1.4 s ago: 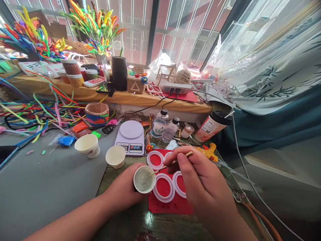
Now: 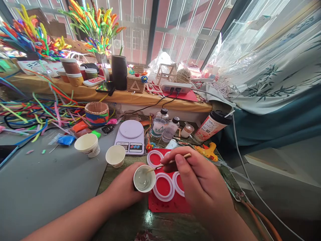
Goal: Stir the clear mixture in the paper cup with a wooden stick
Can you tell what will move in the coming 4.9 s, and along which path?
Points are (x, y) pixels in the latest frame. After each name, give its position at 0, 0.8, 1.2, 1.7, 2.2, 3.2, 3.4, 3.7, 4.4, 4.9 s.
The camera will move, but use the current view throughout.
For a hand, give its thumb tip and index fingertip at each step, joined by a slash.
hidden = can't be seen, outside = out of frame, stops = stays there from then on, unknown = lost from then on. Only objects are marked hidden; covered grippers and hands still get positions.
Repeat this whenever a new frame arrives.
wooden stirring stick: (169, 163) (164, 167) (162, 169) (167, 174) (167, 164) (170, 164) (167, 171) (163, 171) (166, 171) (165, 167)
right hand: (174, 156)/(164, 165) (171, 163)/(160, 173) (168, 165)/(162, 179) (170, 161)/(162, 178) (171, 158)/(161, 166) (175, 155)/(165, 165) (172, 157)/(163, 169) (167, 161)/(157, 174) (170, 158)/(161, 172) (170, 159)/(162, 171)

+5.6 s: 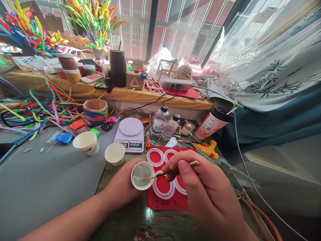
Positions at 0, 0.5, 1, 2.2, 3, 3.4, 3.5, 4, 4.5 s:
wooden stirring stick: (170, 171) (166, 170) (168, 165) (165, 168) (166, 164) (168, 170) (168, 163) (162, 168) (163, 168)
right hand: (175, 160)/(165, 170) (173, 163)/(162, 171) (174, 162)/(163, 170) (171, 165)/(159, 174) (172, 159)/(161, 168) (174, 157)/(164, 170) (175, 157)/(165, 166) (162, 162)/(150, 173) (164, 164)/(154, 178)

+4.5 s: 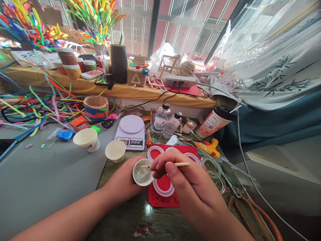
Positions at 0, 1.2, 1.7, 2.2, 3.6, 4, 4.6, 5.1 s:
wooden stirring stick: (165, 165) (166, 165) (170, 161) (169, 164) (178, 160) (169, 166) (183, 180) (205, 172)
left hand: (152, 179)/(152, 172) (152, 180)/(150, 175) (151, 179)/(150, 173) (152, 179)/(151, 172) (151, 181)/(151, 168) (148, 179)/(148, 165) stops
right hand: (166, 161)/(155, 176) (168, 157)/(157, 172) (171, 157)/(160, 170) (167, 158)/(160, 173) (185, 147)/(173, 160) (179, 157)/(170, 163) (219, 180)/(208, 182) (270, 175)/(248, 179)

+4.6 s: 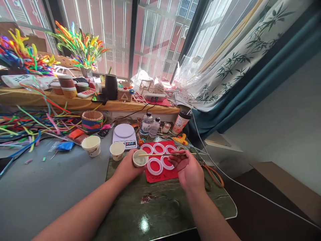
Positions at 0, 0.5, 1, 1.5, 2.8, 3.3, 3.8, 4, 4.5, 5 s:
wooden stirring stick: (167, 155) (175, 142) (181, 136) (189, 128) (161, 146) (164, 149) (165, 148) (165, 148) (164, 150) (167, 149)
right hand: (183, 147)/(179, 151) (194, 133)/(190, 139) (205, 126)/(198, 133) (215, 116)/(208, 124) (163, 142)/(157, 146) (162, 147)/(160, 154) (162, 147)/(158, 152) (162, 147)/(159, 153) stops

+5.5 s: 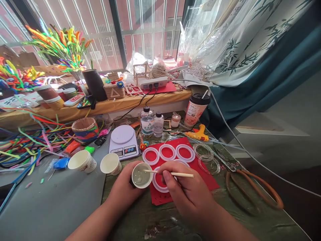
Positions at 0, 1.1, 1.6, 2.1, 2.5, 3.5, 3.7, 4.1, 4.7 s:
right hand: (163, 171)/(158, 182) (162, 171)/(157, 183) (163, 169)/(158, 181) (164, 168)/(157, 178) (164, 171)/(157, 181) (162, 172)/(155, 183) (163, 170)/(157, 180) (164, 167)/(157, 177) (166, 166)/(159, 175)

